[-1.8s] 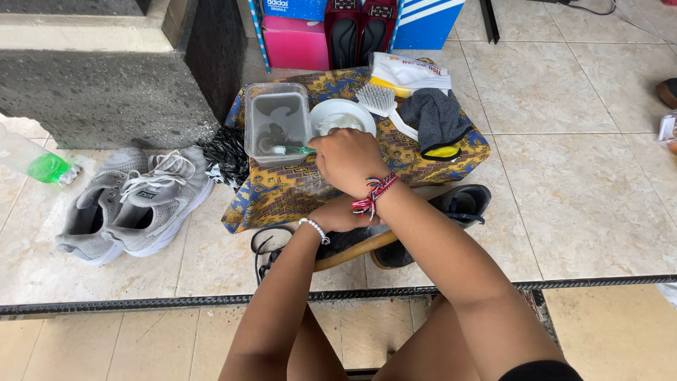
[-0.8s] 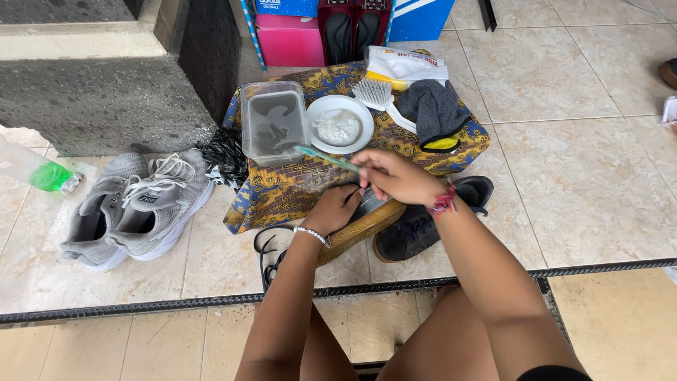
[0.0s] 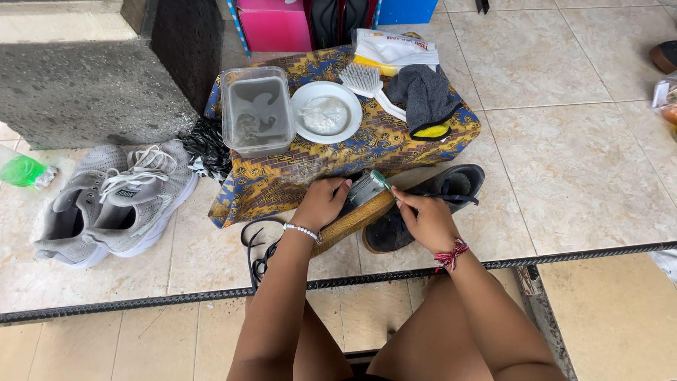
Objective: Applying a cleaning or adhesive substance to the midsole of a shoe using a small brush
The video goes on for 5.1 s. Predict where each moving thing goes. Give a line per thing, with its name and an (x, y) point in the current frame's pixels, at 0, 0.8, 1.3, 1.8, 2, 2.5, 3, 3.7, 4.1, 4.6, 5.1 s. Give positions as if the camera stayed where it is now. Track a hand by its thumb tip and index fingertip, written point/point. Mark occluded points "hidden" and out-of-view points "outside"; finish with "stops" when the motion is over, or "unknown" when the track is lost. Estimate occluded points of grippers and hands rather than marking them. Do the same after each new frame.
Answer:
green toothbrush: (385, 183) (354, 200) (375, 187) (352, 203) (366, 195) (351, 208) (375, 184) (359, 202) stops
dark unlaced sneaker with gum sole: (349, 212) (347, 216) (346, 218) (343, 220) (344, 220) (343, 219) (346, 220) (344, 225) stops
left hand: (346, 179)/(345, 202) (344, 181)/(343, 205) (342, 180)/(343, 204) (336, 173)/(355, 183) (338, 175)/(355, 185) (346, 177)/(342, 208) (346, 184)/(341, 208) (346, 185)/(340, 209) (350, 186)/(342, 208) (352, 186)/(340, 210) (346, 186)/(336, 210)
right hand: (401, 206)/(391, 195) (372, 234)/(358, 200) (386, 215)/(376, 183) (364, 237)/(347, 197) (379, 220)/(363, 191) (366, 241)/(347, 207) (385, 216)/(373, 184) (369, 231)/(359, 202) stops

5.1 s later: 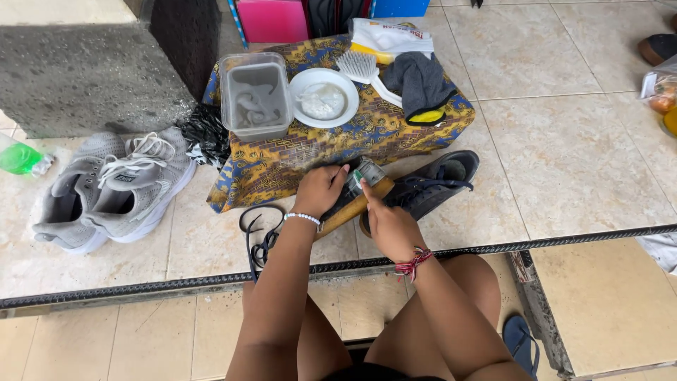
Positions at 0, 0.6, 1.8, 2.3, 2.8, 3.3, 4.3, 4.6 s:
green toothbrush: (361, 181) (367, 184) (354, 189) (375, 170) (339, 197) (345, 198) (352, 190) (387, 177)
left hand: (345, 166)/(334, 191) (345, 164)/(336, 192) (347, 165)/(338, 192) (341, 166)/(339, 189) (311, 156)/(341, 173) (316, 157)/(346, 176) (343, 155)/(347, 191) (353, 168)/(344, 189)
right hand: (372, 211)/(360, 182) (380, 217)/(366, 185) (370, 224)/(356, 193) (384, 197)/(372, 167) (355, 233)/(338, 201) (363, 228)/(344, 199) (366, 226)/(353, 193) (391, 204)/(383, 174)

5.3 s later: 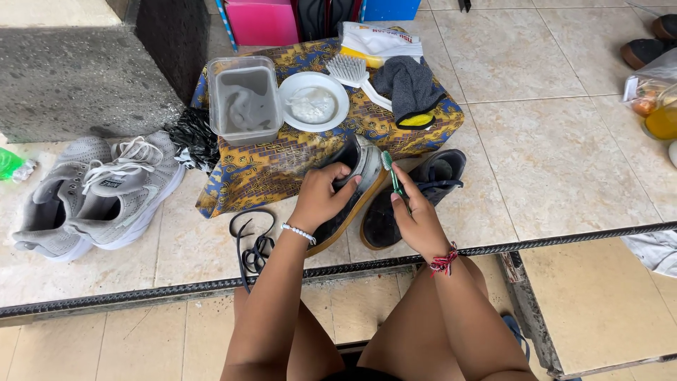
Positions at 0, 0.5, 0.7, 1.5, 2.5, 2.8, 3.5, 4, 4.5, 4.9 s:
green toothbrush: (394, 176) (383, 161) (366, 183) (361, 178) (330, 205) (329, 201) (352, 187) (336, 194) (365, 190) (377, 186)
dark unlaced sneaker with gum sole: (344, 203) (337, 203) (331, 201) (333, 209) (323, 208) (322, 207) (328, 198) (323, 198) stops
left hand: (355, 179)/(349, 186) (367, 185)/(354, 202) (353, 175)/(342, 198) (339, 169)/(334, 188) (336, 228)/(316, 212) (333, 222)/(319, 215) (338, 213)/(317, 186) (336, 207)/(313, 186) (328, 194)/(315, 185) (332, 202)/(314, 186)
right hand: (394, 199)/(388, 165) (389, 192)/(384, 160) (379, 217)/(371, 183) (368, 215)/(361, 179) (349, 233)/(330, 212) (347, 227)/(328, 202) (358, 210)/(350, 178) (347, 223)/(336, 201) (367, 208)/(363, 187) (378, 205)/(374, 185)

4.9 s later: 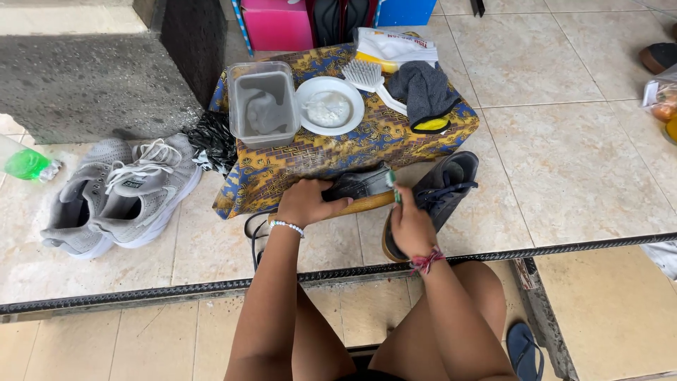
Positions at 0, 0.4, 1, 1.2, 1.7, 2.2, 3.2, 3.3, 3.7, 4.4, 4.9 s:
green toothbrush: (395, 187) (393, 185) (361, 198) (397, 183) (376, 183) (351, 189) (348, 191) (339, 199) (342, 199) (349, 192) (337, 208)
left hand: (350, 202)/(331, 187) (350, 200)/(330, 185) (350, 198)/(330, 184) (350, 198)/(329, 184) (349, 198)/(328, 185) (347, 196)/(328, 186) (328, 190)/(325, 196) (327, 192)/(325, 198) (326, 189)/(321, 196) (320, 182)/(319, 201) (319, 180)/(314, 208)
right hand: (396, 206)/(391, 186) (393, 204)/(389, 182) (366, 223)/(358, 199) (397, 200)/(394, 178) (378, 204)/(375, 178) (362, 224)/(349, 191) (359, 222)/(348, 191) (352, 231)/(336, 201) (354, 232)/(340, 199) (361, 226)/(348, 194) (353, 238)/(337, 208)

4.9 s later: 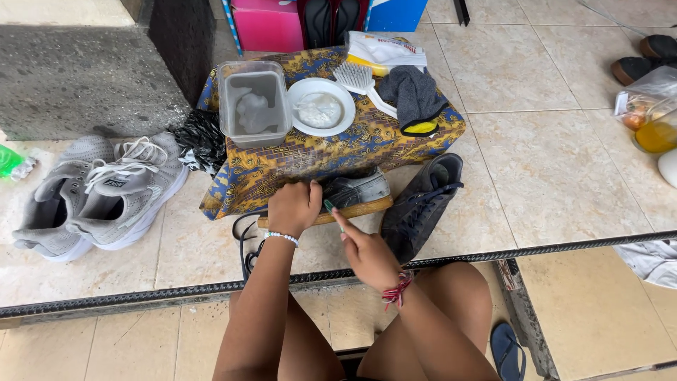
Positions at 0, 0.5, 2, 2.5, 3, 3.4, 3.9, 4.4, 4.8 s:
green toothbrush: (331, 208) (365, 197) (329, 222) (362, 189) (364, 186) (356, 191) (351, 190) (376, 196) (347, 201)
dark unlaced sneaker with gum sole: (332, 200) (329, 203) (349, 201) (345, 198) (347, 196) (346, 197) (347, 195) (349, 193) (352, 192)
left hand: (312, 180)/(307, 209) (320, 215)/(299, 201) (336, 236)/(314, 204) (332, 228)/(310, 201) (333, 211)/(316, 208) (332, 214)/(316, 213) (312, 204)/(312, 213) stops
right hand: (347, 239)/(331, 208) (373, 217)/(361, 189) (345, 251)/(327, 222) (373, 216)/(361, 190) (374, 217)/(365, 184) (368, 223)/(354, 190) (366, 225)/(351, 194) (387, 224)/(375, 191) (364, 231)/(347, 197)

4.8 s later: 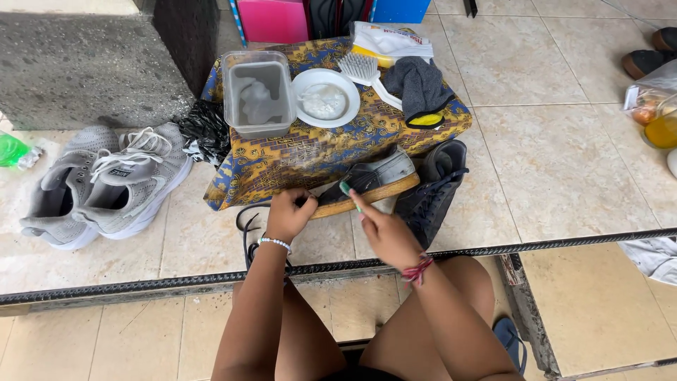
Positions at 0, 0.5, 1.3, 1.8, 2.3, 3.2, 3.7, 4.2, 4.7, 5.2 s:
green toothbrush: (349, 193) (367, 197) (371, 194) (398, 174) (371, 177) (388, 186) (377, 182) (370, 180) (353, 193) (358, 181)
dark unlaced sneaker with gum sole: (354, 185) (351, 190) (351, 188) (353, 187) (352, 187) (324, 204) (319, 208) stops
left hand: (314, 200)/(314, 204) (315, 201)/(316, 207) (314, 201)/(314, 208) (313, 199)/(313, 210) (309, 195)/(310, 209) (348, 191)/(340, 169) (356, 187)/(347, 176) (349, 180)/(344, 177) (343, 178)/(342, 178) (332, 179)/(333, 178)
right hand: (366, 223)/(349, 189) (381, 218)/(366, 190) (386, 213)/(369, 188) (404, 199)/(394, 176) (382, 212)/(370, 182) (393, 209)/(387, 184) (382, 206)/(376, 176) (374, 209)/(367, 179) (363, 227)/(353, 195) (368, 213)/(358, 183)

